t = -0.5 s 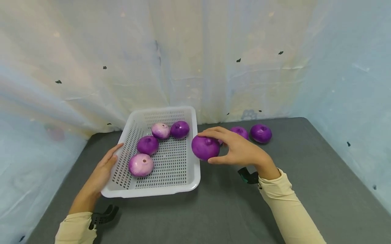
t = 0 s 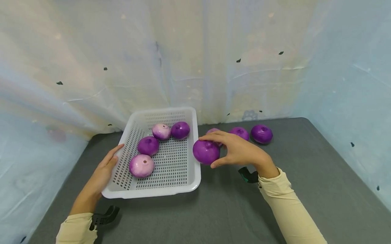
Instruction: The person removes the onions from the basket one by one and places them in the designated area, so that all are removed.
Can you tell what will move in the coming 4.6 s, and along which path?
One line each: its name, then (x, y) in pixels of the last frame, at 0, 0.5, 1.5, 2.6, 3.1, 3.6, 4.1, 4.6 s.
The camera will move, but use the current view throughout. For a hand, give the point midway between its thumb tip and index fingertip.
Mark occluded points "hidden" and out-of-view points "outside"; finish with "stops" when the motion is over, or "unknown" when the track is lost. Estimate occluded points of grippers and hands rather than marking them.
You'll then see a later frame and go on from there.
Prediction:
purple onion: (206, 151) (213, 149) (244, 130) (266, 123) (274, 121) (279, 123) (282, 127) (283, 132)
right hand: (203, 155) (210, 151) (243, 130) (265, 122) (272, 121) (279, 122) (281, 125) (282, 129)

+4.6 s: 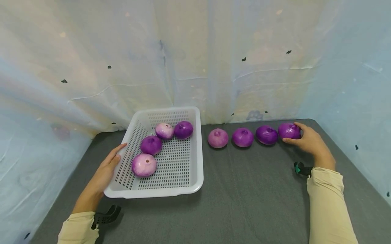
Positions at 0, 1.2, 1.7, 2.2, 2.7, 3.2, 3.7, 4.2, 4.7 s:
right hand: (288, 130) (290, 128) (282, 120) (264, 120) (239, 130) (217, 141) (194, 136) (182, 132) (177, 131)

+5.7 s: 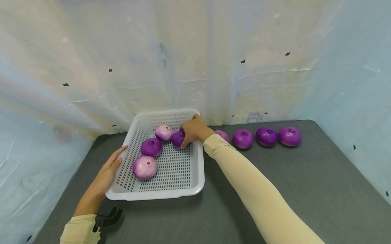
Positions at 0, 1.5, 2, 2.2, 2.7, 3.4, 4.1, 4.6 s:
dark purple onion: (179, 139) (179, 147) (191, 160) (191, 161) (192, 160) (204, 157) (213, 154) (218, 156)
right hand: (178, 140) (174, 147) (186, 159) (186, 161) (187, 161) (198, 158) (209, 154) (214, 155)

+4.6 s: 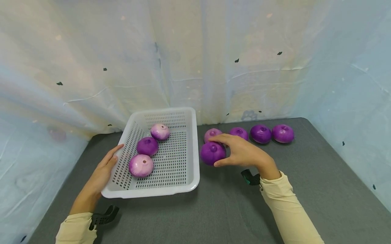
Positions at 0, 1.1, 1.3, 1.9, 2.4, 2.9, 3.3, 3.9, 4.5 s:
dark purple onion: (213, 153) (216, 160) (216, 160) (216, 162) stops

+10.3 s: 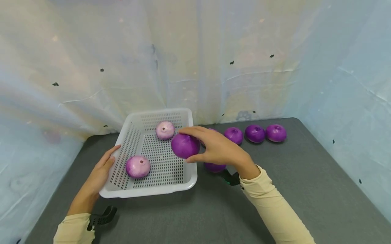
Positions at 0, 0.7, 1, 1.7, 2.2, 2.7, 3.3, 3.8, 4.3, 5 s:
purple onion: (185, 145) (208, 145) (216, 142) (230, 144) (234, 144) (235, 145) (236, 147) (236, 150) (238, 155) (239, 158)
right hand: (180, 148) (204, 147) (212, 144) (226, 145) (229, 145) (231, 146) (231, 147) (232, 151) (233, 157) (234, 151)

